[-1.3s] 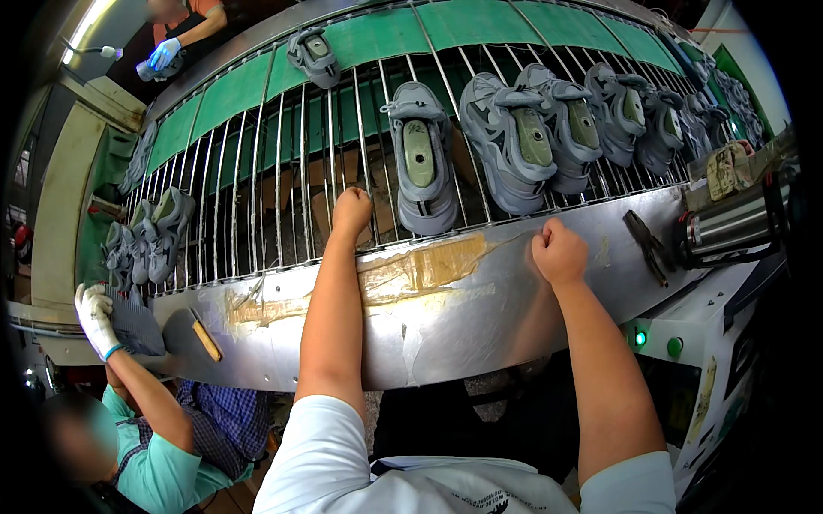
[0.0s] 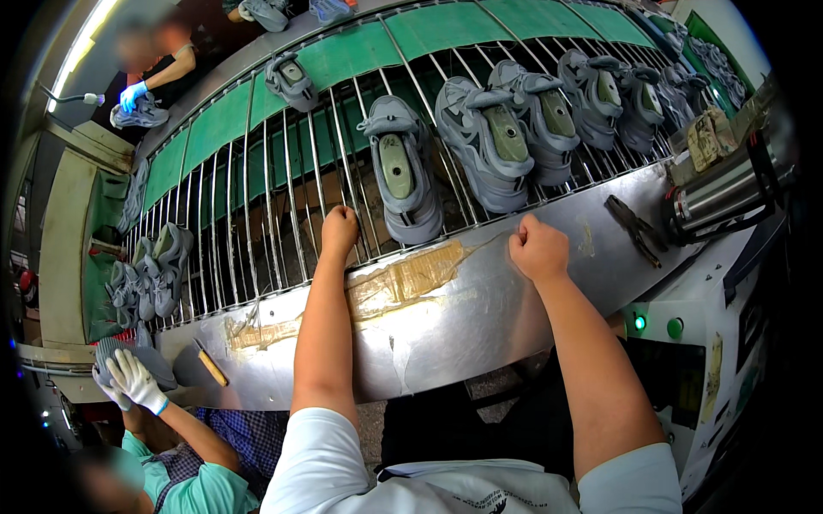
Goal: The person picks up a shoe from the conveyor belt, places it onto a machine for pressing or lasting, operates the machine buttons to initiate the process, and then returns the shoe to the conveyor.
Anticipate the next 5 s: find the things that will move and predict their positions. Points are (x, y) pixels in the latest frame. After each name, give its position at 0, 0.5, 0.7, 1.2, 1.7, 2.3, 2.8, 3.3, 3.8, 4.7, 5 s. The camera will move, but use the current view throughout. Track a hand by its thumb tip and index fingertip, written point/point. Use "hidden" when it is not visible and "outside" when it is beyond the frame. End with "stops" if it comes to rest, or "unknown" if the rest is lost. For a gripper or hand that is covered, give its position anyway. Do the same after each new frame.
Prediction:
left hand: (351, 208)/(353, 215) (354, 210)/(356, 214) (354, 212)/(355, 215) (354, 213)/(358, 217) (360, 212)/(362, 214) (367, 207)/(364, 218) (343, 201)/(348, 212) (313, 204)/(309, 202) (313, 236)/(307, 236) (326, 227)/(320, 233) (325, 224)/(320, 230)

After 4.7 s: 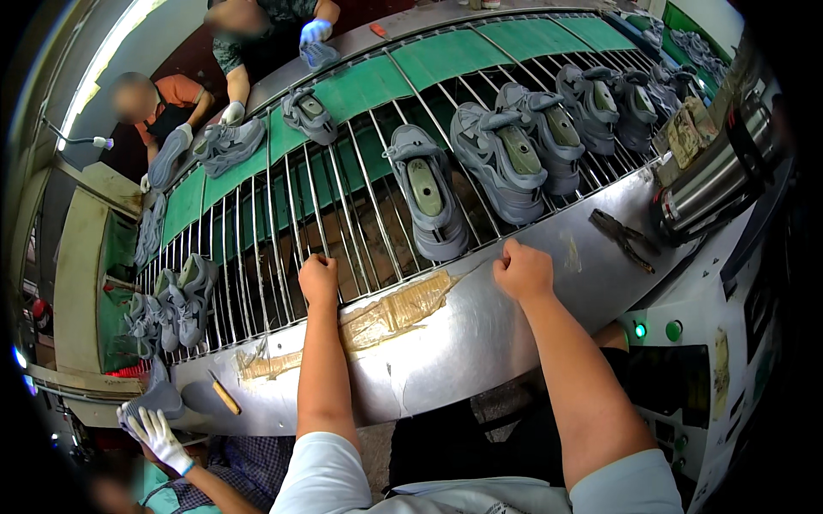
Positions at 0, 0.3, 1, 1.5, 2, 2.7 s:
left hand: (330, 259)/(324, 265) (329, 257)/(325, 262) (334, 255)/(331, 260) (334, 253)/(332, 258) (325, 248)/(326, 261) (342, 254)/(341, 257)

